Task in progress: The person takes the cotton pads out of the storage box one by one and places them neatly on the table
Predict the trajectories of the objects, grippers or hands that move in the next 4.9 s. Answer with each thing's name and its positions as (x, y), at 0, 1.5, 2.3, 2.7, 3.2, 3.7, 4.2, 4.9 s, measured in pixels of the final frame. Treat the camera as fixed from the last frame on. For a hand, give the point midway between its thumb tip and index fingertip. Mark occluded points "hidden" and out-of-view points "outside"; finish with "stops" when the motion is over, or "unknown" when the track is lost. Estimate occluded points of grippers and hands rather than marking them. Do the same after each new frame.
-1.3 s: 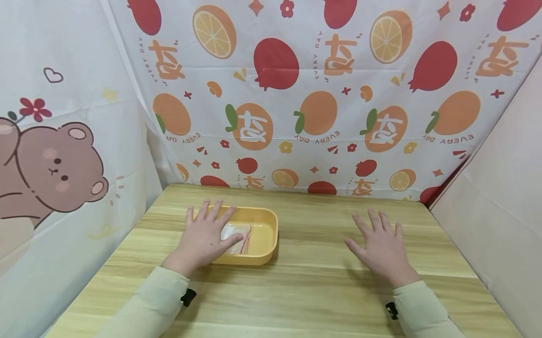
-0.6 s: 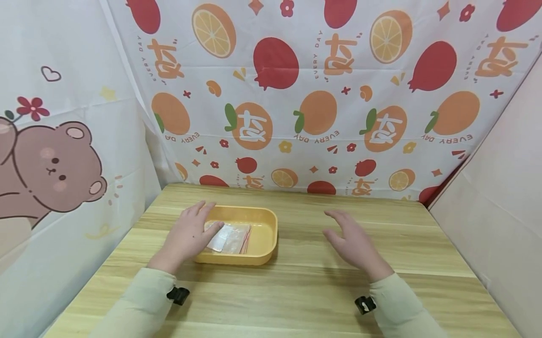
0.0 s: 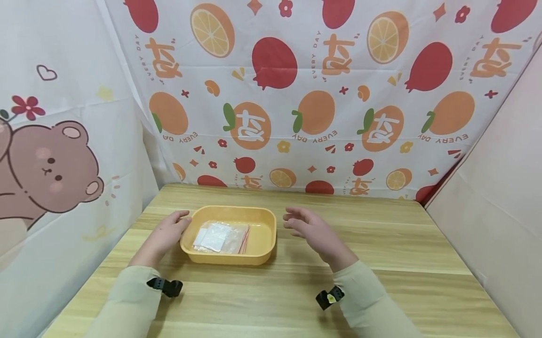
clear zip bag with white cotton pad: (223, 238) (223, 238) (221, 236) (218, 236) (215, 236) (228, 228) (249, 223) (304, 244)
right hand: (271, 215) (225, 220) (221, 231) (211, 247) (213, 234) (218, 218) (247, 209) (283, 232)

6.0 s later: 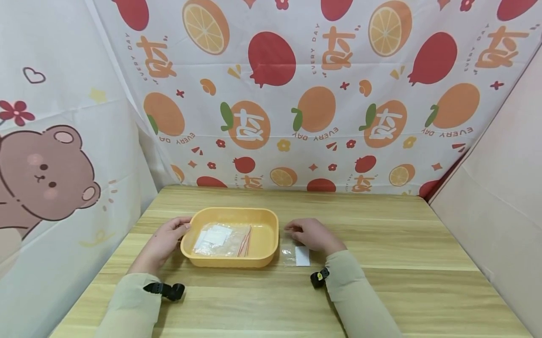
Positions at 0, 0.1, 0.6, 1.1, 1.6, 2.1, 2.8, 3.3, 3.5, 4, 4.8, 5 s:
right hand: (274, 232) (274, 231) (274, 228) (274, 222) (264, 218) (244, 215) (227, 225) (226, 226) (227, 225) (218, 232) (208, 247) (207, 246)

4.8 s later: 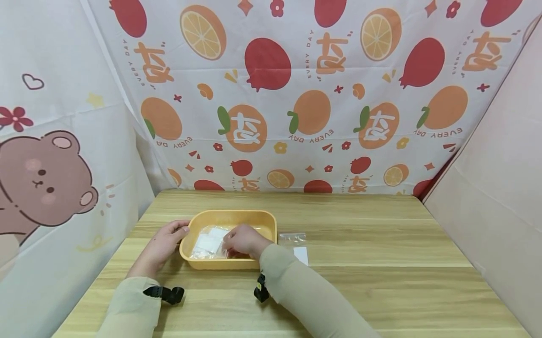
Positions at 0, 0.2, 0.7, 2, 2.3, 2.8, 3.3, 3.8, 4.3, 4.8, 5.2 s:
clear zip bag with white cotton pad: (216, 242) (215, 243) (224, 236) (321, 248) (330, 255) (324, 248) stops
right hand: (207, 249) (206, 248) (212, 223) (304, 237) (308, 238) (301, 233) (300, 233) (299, 231) (297, 228) (290, 221) (280, 220)

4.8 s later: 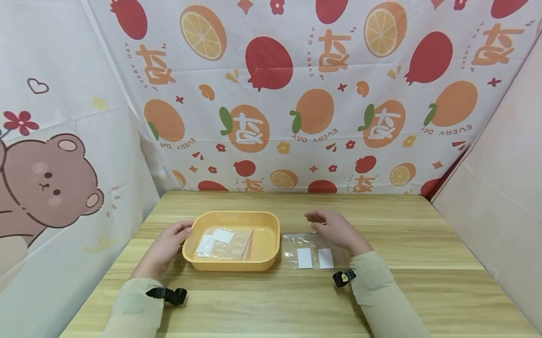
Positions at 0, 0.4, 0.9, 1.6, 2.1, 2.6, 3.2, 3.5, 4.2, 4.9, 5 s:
clear zip bag with white cotton pad: (230, 242) (230, 242) (230, 242) (230, 242) (230, 242) (230, 242) (224, 242) (223, 241) (222, 241) (237, 228) (244, 227)
right hand: (294, 221) (282, 221) (267, 216) (240, 221) (231, 228) (231, 226) (222, 234) (215, 236) (215, 243) (226, 222) (233, 218)

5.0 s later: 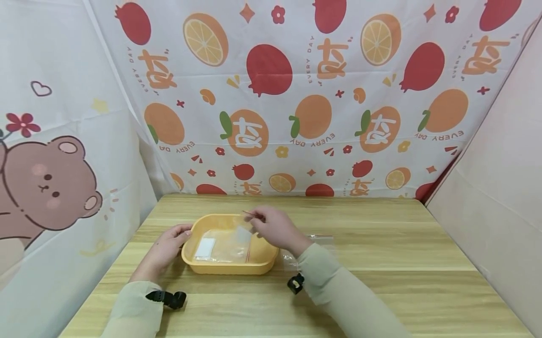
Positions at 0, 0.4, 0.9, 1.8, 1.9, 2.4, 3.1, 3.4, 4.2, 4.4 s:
clear zip bag with white cotton pad: (244, 230) (280, 225) (324, 235) (353, 250) (352, 250) (349, 252) stops
right hand: (233, 221) (272, 211) (311, 220) (338, 241) (336, 241) (332, 242) (328, 236) (327, 233) (299, 219) (287, 218)

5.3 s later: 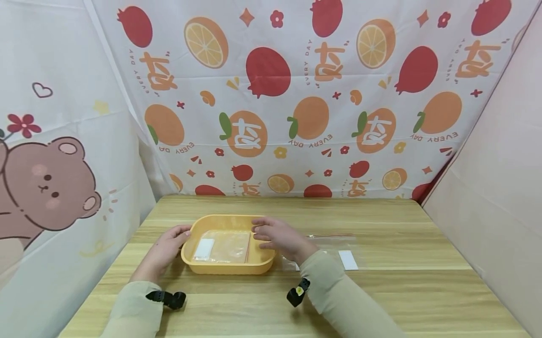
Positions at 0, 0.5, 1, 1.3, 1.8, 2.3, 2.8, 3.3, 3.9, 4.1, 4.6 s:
clear zip bag with white cotton pad: (222, 248) (222, 248) (222, 248) (222, 248) (222, 248) (220, 248) (220, 249) (220, 243) (262, 224) (273, 228) (335, 248)
right hand: (238, 227) (230, 226) (229, 227) (230, 226) (227, 233) (219, 243) (219, 256) (218, 231) (250, 211) (266, 212) (321, 230)

